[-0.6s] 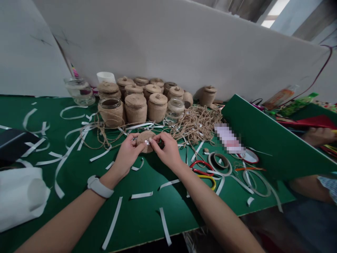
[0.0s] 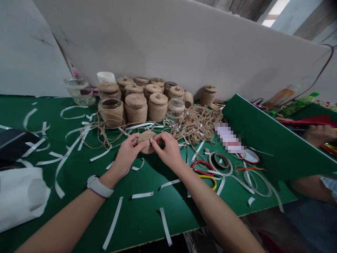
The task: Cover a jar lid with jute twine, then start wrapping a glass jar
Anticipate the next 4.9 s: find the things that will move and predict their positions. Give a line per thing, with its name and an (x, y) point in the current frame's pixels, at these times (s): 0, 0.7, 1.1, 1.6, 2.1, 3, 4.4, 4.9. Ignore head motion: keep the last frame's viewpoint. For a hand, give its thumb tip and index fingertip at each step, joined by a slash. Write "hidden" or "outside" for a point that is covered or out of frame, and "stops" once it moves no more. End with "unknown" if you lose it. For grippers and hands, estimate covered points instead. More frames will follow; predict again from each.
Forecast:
round jute-covered jar lid: (147, 141) (147, 142) (146, 142) (151, 147) (148, 140) (138, 135) (138, 135) (143, 138)
left hand: (151, 141)/(147, 138) (151, 142)/(146, 137) (150, 140)/(145, 137) (154, 145)/(150, 144) (152, 141)/(150, 137) (142, 134)/(139, 132) (142, 134)/(141, 133) (146, 138)/(145, 136)
right hand: (152, 140)/(154, 145) (153, 140)/(154, 143) (152, 141)/(153, 142) (153, 139)/(154, 143) (153, 138)/(155, 140) (190, 125)/(191, 116) (211, 108)/(208, 102) (150, 136)/(152, 132)

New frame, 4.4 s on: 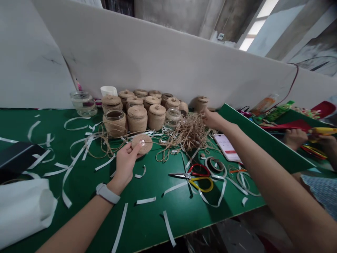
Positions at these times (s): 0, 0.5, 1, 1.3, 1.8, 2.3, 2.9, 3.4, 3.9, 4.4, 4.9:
round jute-covered jar lid: (142, 143) (146, 147) (149, 146) (149, 147) (149, 149) (149, 152) (148, 149) (148, 149) (148, 147) (148, 149) (147, 150)
left hand: (145, 142)/(143, 141) (150, 146)/(147, 144) (156, 149)/(150, 144) (154, 149)/(149, 145) (154, 149)/(148, 149) (153, 148)/(147, 148) (152, 147)/(149, 145) (152, 148)/(151, 146) (152, 148)/(145, 147) (152, 148)/(149, 144) (152, 147)/(150, 144)
right hand: (206, 117)/(202, 112) (152, 144)/(154, 140) (153, 147)/(152, 149) (155, 145)/(154, 148) (154, 148)/(152, 150) (154, 148)/(151, 148) (155, 148)/(154, 150) stops

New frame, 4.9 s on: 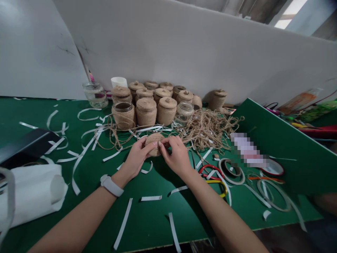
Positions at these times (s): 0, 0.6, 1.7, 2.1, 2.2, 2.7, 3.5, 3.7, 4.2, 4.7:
left hand: (159, 142)/(158, 139) (161, 144)/(158, 139) (160, 142)/(157, 137) (162, 145)/(158, 138) (162, 145)/(158, 138) (161, 144)/(159, 138) (158, 140)/(155, 137) (156, 138)/(154, 135) (165, 147)/(162, 143) (161, 143)/(157, 138)

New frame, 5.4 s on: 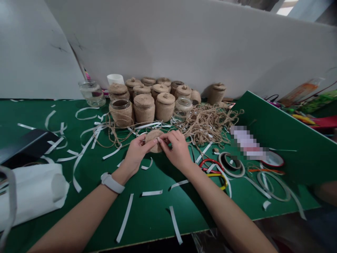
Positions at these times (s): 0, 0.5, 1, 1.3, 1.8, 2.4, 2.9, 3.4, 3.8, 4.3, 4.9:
left hand: (161, 140)/(157, 137) (158, 139)/(157, 133) (159, 142)/(157, 134) (159, 140)/(158, 135) (156, 138)/(155, 135) (160, 141)/(158, 136) (159, 140)/(156, 134) (158, 140)/(157, 133) (159, 145)/(154, 140) (156, 139)/(150, 133) (159, 142)/(158, 137)

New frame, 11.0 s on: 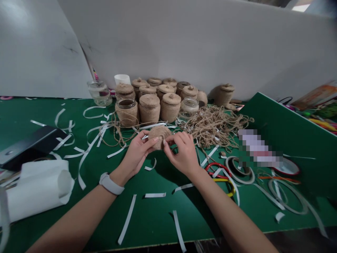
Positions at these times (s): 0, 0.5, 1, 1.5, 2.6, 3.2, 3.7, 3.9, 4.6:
round jute-covered jar lid: (160, 136) (158, 139) (161, 136) (161, 141) (157, 140) (159, 140) (161, 142) (160, 143) (158, 145)
left hand: (160, 138)/(153, 135) (161, 138)/(151, 136) (164, 141)/(161, 131) (159, 135)/(163, 136) (162, 141)/(158, 135) (163, 141)/(160, 135) (164, 143)/(163, 137) (166, 145)/(163, 136) (164, 146)/(162, 136)

